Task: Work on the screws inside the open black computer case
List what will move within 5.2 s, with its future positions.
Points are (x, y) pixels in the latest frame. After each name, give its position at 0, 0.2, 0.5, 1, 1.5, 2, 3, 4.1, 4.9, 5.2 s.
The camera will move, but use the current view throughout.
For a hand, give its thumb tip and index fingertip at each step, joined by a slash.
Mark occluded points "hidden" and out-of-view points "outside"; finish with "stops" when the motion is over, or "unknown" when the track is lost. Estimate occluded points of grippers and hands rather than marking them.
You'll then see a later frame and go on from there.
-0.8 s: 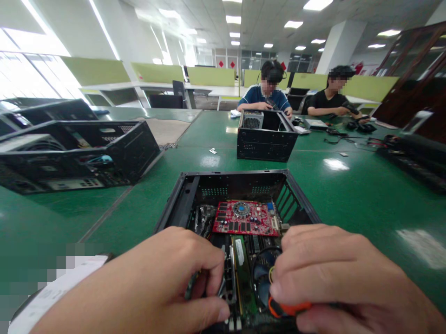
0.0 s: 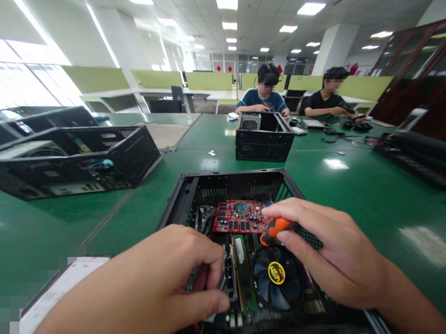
orange and black screwdriver: (270, 235) (270, 235) (269, 234) (272, 238) (279, 285) (282, 295) (271, 234) (271, 251) (273, 290) (273, 290)
right hand: (281, 230)/(259, 226) (282, 229)/(260, 225) (280, 230)/(258, 226) (280, 239)/(256, 221) (284, 294)/(260, 293) (276, 333)/(262, 299) (275, 230)/(261, 226) (269, 255)/(256, 238) (274, 301)/(247, 284) (272, 305)/(246, 282)

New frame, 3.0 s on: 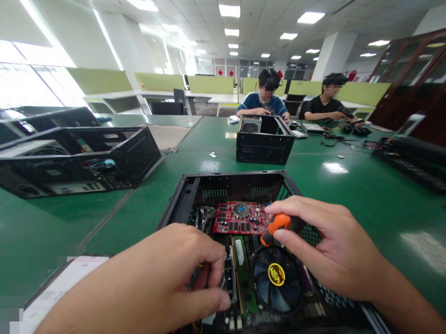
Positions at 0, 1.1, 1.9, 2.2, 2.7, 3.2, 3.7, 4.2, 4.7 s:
orange and black screwdriver: (272, 232) (273, 247) (275, 284) (275, 284) (277, 285) (279, 282) (278, 284) (283, 298) (271, 235)
right hand: (277, 228)/(263, 223) (271, 252)/(258, 234) (276, 296)/(250, 278) (274, 299)/(249, 276) (277, 299)/(250, 281) (276, 299)/(250, 276) (278, 296)/(252, 276) outside/(264, 292) (279, 230)/(257, 220)

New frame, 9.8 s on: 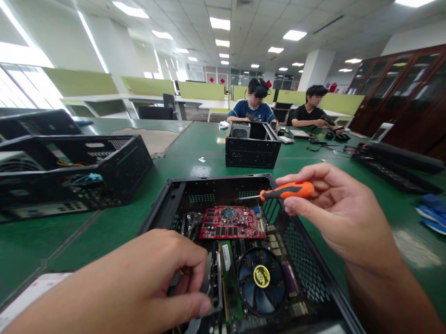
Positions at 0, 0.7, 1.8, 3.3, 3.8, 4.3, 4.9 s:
orange and black screwdriver: (277, 193) (253, 230) (253, 281) (246, 261) (248, 238) (249, 243) (259, 283)
left hand: (206, 304)/(178, 308) (205, 308)/(180, 313) (204, 306)/(179, 314) (201, 310)/(179, 317) (197, 311)/(178, 317) (199, 312)/(177, 321) (202, 310)/(180, 319)
right hand: (272, 199)/(291, 186) (252, 225)/(238, 217) (252, 305)/(217, 290) (247, 256)/(231, 247) (255, 231)/(235, 225) (246, 241)/(239, 235) (253, 287)/(236, 269)

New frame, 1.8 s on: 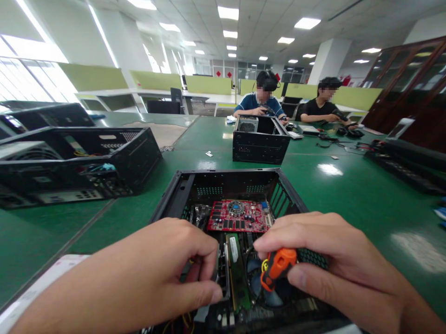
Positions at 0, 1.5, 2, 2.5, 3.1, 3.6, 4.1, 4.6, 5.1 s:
orange and black screwdriver: (273, 271) (262, 250) (262, 229) (262, 234) (277, 273) (268, 289) (277, 309) (260, 234) (260, 234)
right hand: (272, 295)/(236, 277) (262, 246)/(246, 236) (269, 222)/(248, 214) (259, 232)/(252, 226) (270, 277)/(252, 258) (266, 304)/(240, 287) outside/(261, 323) (266, 233)/(247, 224) (268, 234)/(248, 227)

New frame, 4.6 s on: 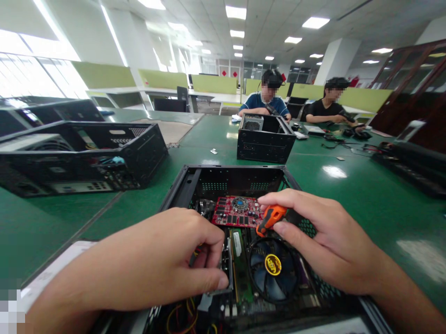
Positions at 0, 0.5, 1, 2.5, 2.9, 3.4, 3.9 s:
orange and black screwdriver: (267, 222) (267, 221) (269, 226) (270, 233) (265, 221) (267, 229) (277, 262)
right hand: (273, 221)/(254, 211) (275, 222)/(256, 214) (269, 224)/(250, 214) (278, 233)/(256, 225) (274, 217)/(253, 209) (264, 227)/(260, 226) (277, 265)/(262, 257)

